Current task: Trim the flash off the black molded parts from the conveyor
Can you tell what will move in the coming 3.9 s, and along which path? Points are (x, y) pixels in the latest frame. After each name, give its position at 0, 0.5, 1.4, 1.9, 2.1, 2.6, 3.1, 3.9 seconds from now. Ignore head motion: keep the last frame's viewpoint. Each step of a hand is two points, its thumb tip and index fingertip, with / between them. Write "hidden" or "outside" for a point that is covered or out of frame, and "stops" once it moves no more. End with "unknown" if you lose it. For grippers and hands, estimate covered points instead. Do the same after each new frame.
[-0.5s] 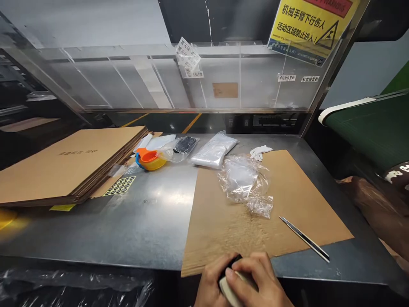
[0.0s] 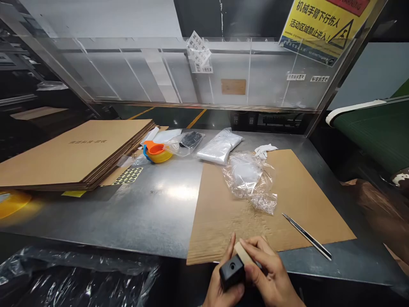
black molded part: (232, 271) (226, 264) (236, 284) (233, 271) (230, 270) (225, 257) (237, 280) (228, 278)
beige wedge-shaped block: (243, 255) (260, 275) (249, 257) (231, 306) (242, 292) (262, 237) (269, 225) (269, 225)
left hand: (240, 282)/(238, 246) (213, 240)/(228, 227) (229, 253)/(254, 257) (229, 239)/(247, 237) (227, 237)/(241, 245) (231, 244)/(229, 238) (247, 287)/(249, 262) (225, 250)/(247, 277)
right hand: (244, 270)/(234, 244) (262, 281)/(260, 256) (254, 268)/(242, 246) (232, 305)/(229, 289) (239, 306)/(234, 283) (264, 242)/(260, 226) (248, 260)/(243, 256) (282, 225)/(279, 223)

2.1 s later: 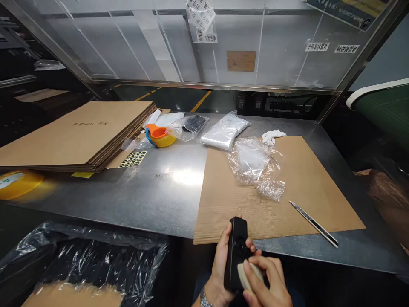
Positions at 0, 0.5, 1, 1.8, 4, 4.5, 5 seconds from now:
black molded part: (236, 253) (232, 241) (244, 264) (235, 261) (198, 245) (194, 251) (205, 242)
beige wedge-shaped block: (249, 274) (269, 223) (276, 212) stops
left hand: (234, 222)/(248, 230) (238, 229)/(236, 223) (255, 272)/(256, 247) (231, 235)/(254, 261) (175, 242)/(180, 218) (169, 252)/(169, 225) (185, 236)/(190, 218)
right hand: (246, 287)/(242, 266) (270, 227)/(267, 213) (256, 247)/(251, 242) (290, 213)/(287, 210) unknown

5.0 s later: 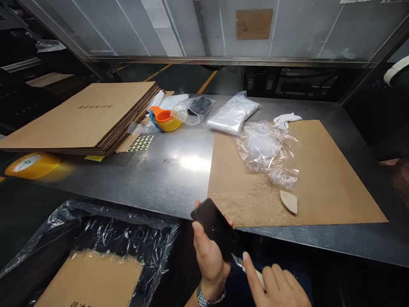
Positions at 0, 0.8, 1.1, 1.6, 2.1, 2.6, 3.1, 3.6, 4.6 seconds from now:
black molded part: (216, 229) (222, 231) (225, 232) (229, 231) (229, 230) (229, 231) (232, 231) (231, 226) (253, 244)
utility knife: hidden (268, 272) (271, 270) (270, 272) (273, 275) (272, 273) (273, 279) (273, 285) (329, 209)
left hand: (196, 221)/(200, 204) (207, 215)/(215, 198) (210, 215)/(217, 200) (219, 209)/(225, 198) (216, 211)/(225, 200) (218, 209)/(231, 202) (221, 209)/(227, 199) (217, 207)/(228, 194) (250, 219)/(265, 227)

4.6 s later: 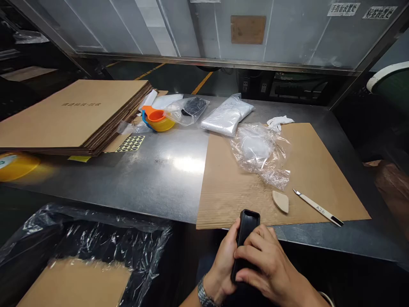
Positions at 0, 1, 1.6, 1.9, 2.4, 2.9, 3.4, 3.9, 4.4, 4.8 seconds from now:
black molded part: (245, 243) (245, 255) (248, 254) (246, 259) (244, 244) (243, 220) (248, 197) (250, 191) (250, 189) (250, 201)
left hand: (243, 219)/(257, 227) (240, 223)/(261, 249) (241, 223)/(258, 234) (241, 224)/(262, 245) (238, 217)/(258, 223) (241, 197)/(247, 199) (241, 190)/(237, 179) (247, 178)/(247, 172) (249, 179)/(251, 173) (260, 164)/(255, 155)
right hand: (235, 278)/(235, 261) (264, 225)/(257, 216) (256, 230)/(252, 225) (260, 212)/(260, 228) (255, 236)/(254, 211) (266, 193)/(260, 190) (256, 159)/(257, 156) (258, 157)/(260, 154) (257, 157)/(258, 155) (268, 157)/(267, 163)

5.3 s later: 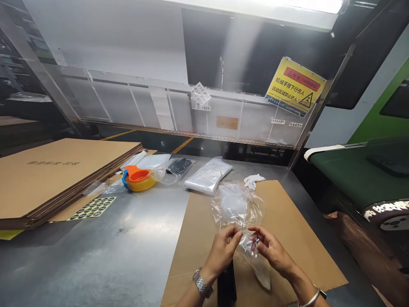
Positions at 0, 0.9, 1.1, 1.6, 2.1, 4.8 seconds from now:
black molded part: (226, 283) (226, 283) (226, 283) outside outside hidden
small clear plastic bag: (247, 242) (226, 268) (218, 259) (209, 261) (210, 263) hidden
left hand: (243, 231)/(242, 242) (220, 265)/(224, 252) (203, 260)/(210, 252) (198, 273)/(204, 267) (206, 292)/(212, 291) unknown
right hand: (255, 242)/(248, 233) (231, 262)/(236, 271) (229, 266)/(228, 261) outside outside outside

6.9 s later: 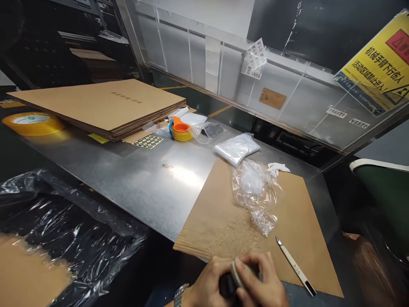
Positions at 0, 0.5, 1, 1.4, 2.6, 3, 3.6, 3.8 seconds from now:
black molded part: (229, 284) (221, 262) (230, 270) (234, 279) (211, 280) (203, 287) (229, 290) (232, 293)
beige wedge-shaped block: (236, 275) (231, 270) (226, 265) (238, 258) hidden (250, 237) (254, 238) (254, 238)
left hand: (242, 301)/(249, 286) (224, 251)/(229, 222) (228, 238)/(249, 254) (226, 240)/(245, 243) (196, 231)/(245, 239) (180, 242)/(234, 236) outside/(240, 248) outside/(241, 249)

